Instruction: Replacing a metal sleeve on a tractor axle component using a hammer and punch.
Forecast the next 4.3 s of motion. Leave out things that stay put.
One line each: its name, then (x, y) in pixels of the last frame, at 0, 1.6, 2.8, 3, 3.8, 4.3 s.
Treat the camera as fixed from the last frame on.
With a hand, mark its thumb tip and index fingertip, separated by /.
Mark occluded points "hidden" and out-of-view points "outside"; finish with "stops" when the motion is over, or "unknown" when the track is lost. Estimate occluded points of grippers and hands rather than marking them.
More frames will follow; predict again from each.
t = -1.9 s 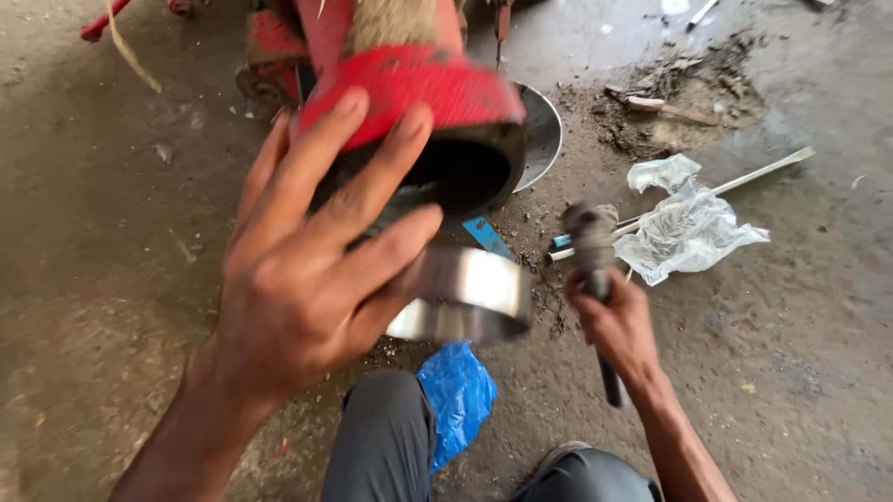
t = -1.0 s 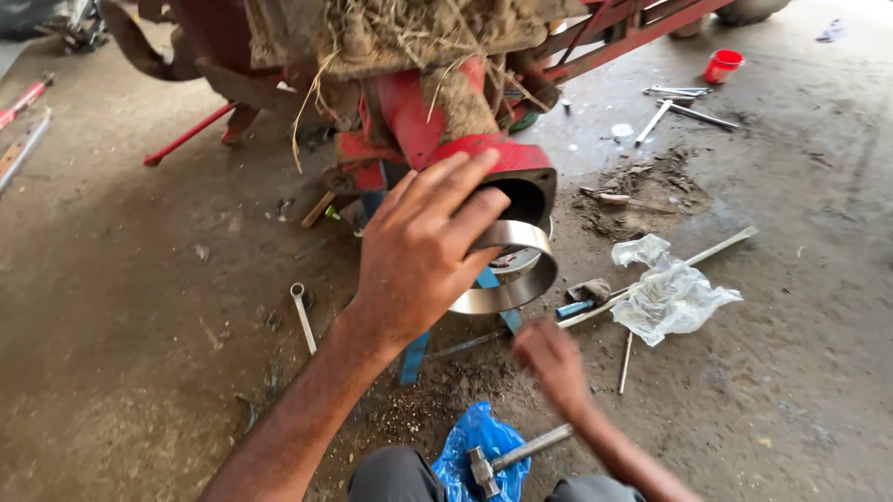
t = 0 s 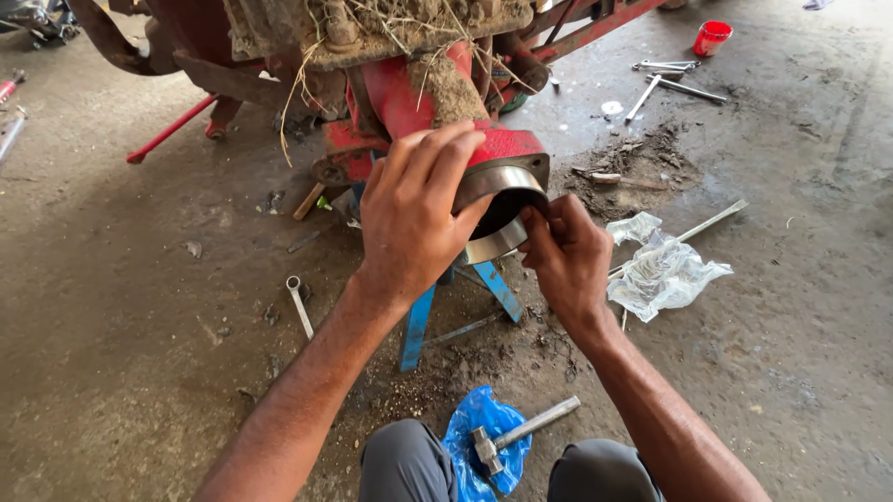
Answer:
shiny steel sleeve ring: (497, 215) hidden (489, 217) (492, 213) (486, 210) (470, 212)
small steel sledgehammer: (515, 435) (517, 453) (529, 326) (534, 326) (572, 303) (537, 240)
right hand: (528, 211)/(538, 224) (515, 454)/(503, 436) (505, 333)/(505, 322) (513, 330)/(512, 312) (526, 288)/(536, 272) (505, 254)/(515, 225)

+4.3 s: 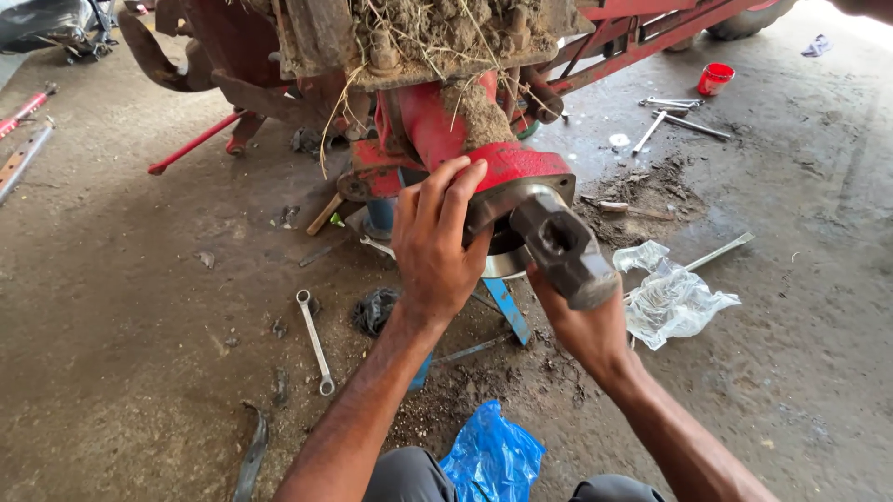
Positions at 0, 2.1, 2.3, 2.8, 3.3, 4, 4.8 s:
small steel sledgehammer: (567, 259) (524, 346) (510, 322) (512, 325) (659, 312) (534, 362) (570, 355)
left hand: (484, 216)/(479, 166) (487, 237)/(478, 160) (467, 218)/(477, 161) (438, 209)/(468, 165) (478, 233)/(471, 166) (443, 322)/(449, 312) (471, 333)/(476, 332)
right hand: (531, 274)/(540, 248) (528, 330)/(535, 324) (517, 343)/(511, 316) (504, 330)/(509, 308) (589, 281)/(601, 268) (519, 358)/(534, 348) (554, 333)/(559, 329)

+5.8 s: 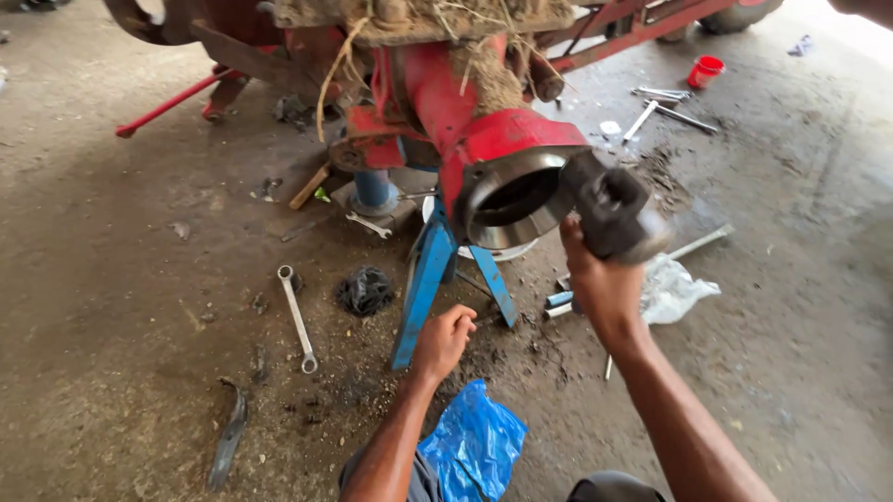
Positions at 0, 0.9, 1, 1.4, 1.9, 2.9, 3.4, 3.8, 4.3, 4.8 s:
small steel sledgehammer: (611, 216) (547, 283) (565, 319) (510, 268) (647, 310) (521, 234) (600, 236) (566, 269) (520, 285) (497, 266)
right hand: (571, 227)/(579, 228) (537, 295)/(535, 271) (536, 297)/(534, 279) (506, 288)/(509, 262) (581, 268)/(595, 257) (517, 258)/(518, 248) (569, 246)/(576, 251) (549, 283)/(559, 275) (516, 307)/(518, 292) (502, 284)/(509, 266)

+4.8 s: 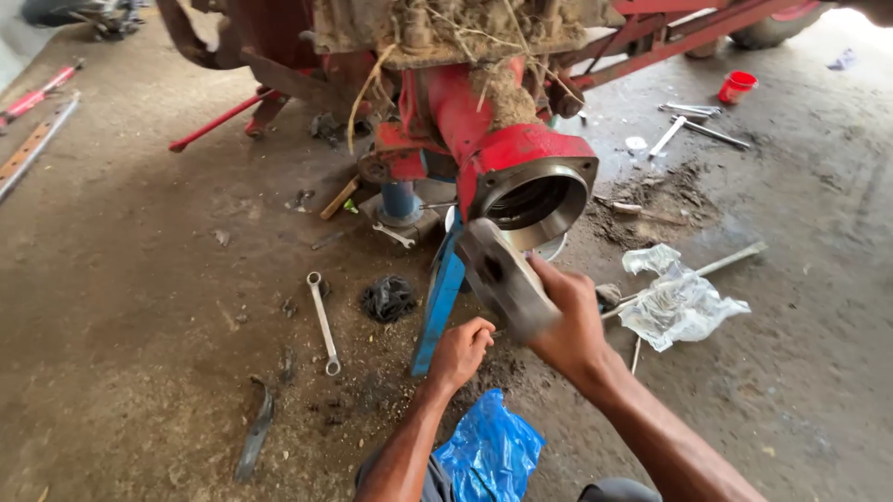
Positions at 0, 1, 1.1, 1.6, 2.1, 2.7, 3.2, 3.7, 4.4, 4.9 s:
small steel sledgehammer: (511, 282) (583, 388) (554, 321) (572, 300) (580, 255) (604, 358) (569, 335) (611, 266) (559, 300) (579, 398)
left hand: (488, 332)/(492, 331) (493, 332)/(498, 328) (489, 327)/(494, 323) (488, 328)/(494, 323) (486, 324)/(492, 321) (480, 323)/(487, 321) (484, 325)/(490, 324) (485, 326)/(493, 323) (568, 381)/(560, 355) (552, 369)/(553, 347)
right hand: (515, 300)/(523, 282) (554, 318)/(555, 313) (543, 313)/(551, 310) (556, 315)/(563, 310) (555, 265)/(564, 251) (533, 280)/(548, 261) (557, 317)/(571, 308) (583, 284)/(591, 287) (527, 310)/(537, 319) (501, 332)/(516, 313)

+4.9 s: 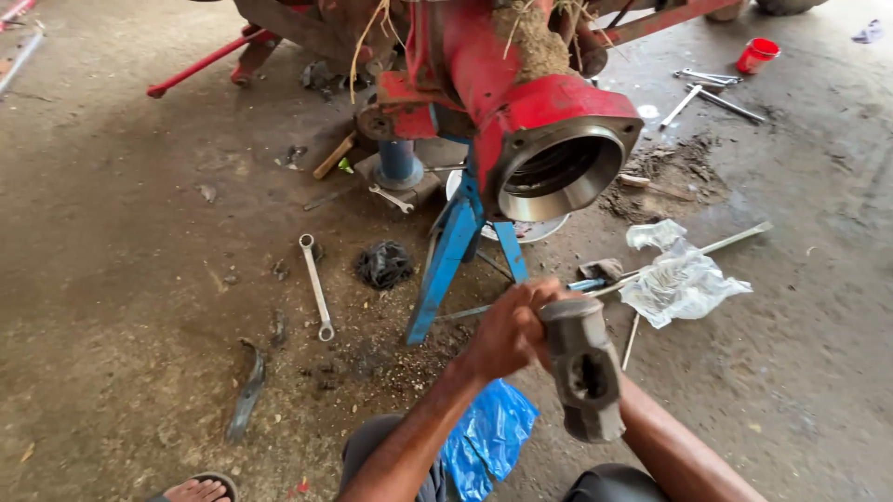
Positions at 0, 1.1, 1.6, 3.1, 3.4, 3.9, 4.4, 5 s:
small steel sledgehammer: (579, 363) (596, 248) (596, 245) (618, 230) (630, 307) (571, 343) (582, 284) (596, 251)
left hand: (552, 333)/(554, 311) (506, 299)/(513, 287) (506, 298)/(511, 292) (510, 302)/(517, 298) stops
right hand: (503, 295)/(519, 275) (551, 261)/(555, 278) (548, 248)/(553, 266) (579, 237)/(586, 253) (549, 250)/(558, 259) (536, 282)/(539, 279) (549, 278)/(557, 279) (546, 259)/(550, 276)

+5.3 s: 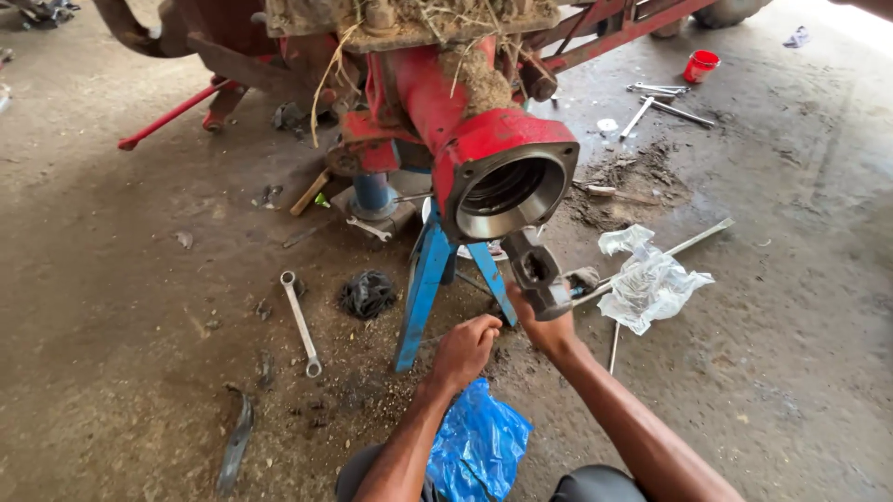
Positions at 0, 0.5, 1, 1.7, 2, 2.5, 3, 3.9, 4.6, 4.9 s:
small steel sledgehammer: (539, 279) (502, 285) (512, 272) (569, 231) (592, 336) (549, 327) (485, 260) (566, 241) (664, 405) (654, 402)
left hand: (493, 328)/(500, 323) (491, 326)/(491, 328) (492, 326)/(494, 325) (492, 329)/(498, 324) (494, 331)/(500, 327) (494, 330)/(499, 326) (494, 328)/(491, 329) (498, 330)/(504, 325) (542, 348)/(550, 342) (595, 428)/(590, 431)
right hand: (516, 287)/(521, 294) (489, 306)/(501, 306) (490, 295)/(497, 290) (547, 254)/(551, 259) (529, 288)/(538, 302) (498, 301)/(512, 285) (474, 290)/(483, 280) (535, 264)/(535, 273) (615, 386)/(631, 408) (635, 383)/(641, 405)

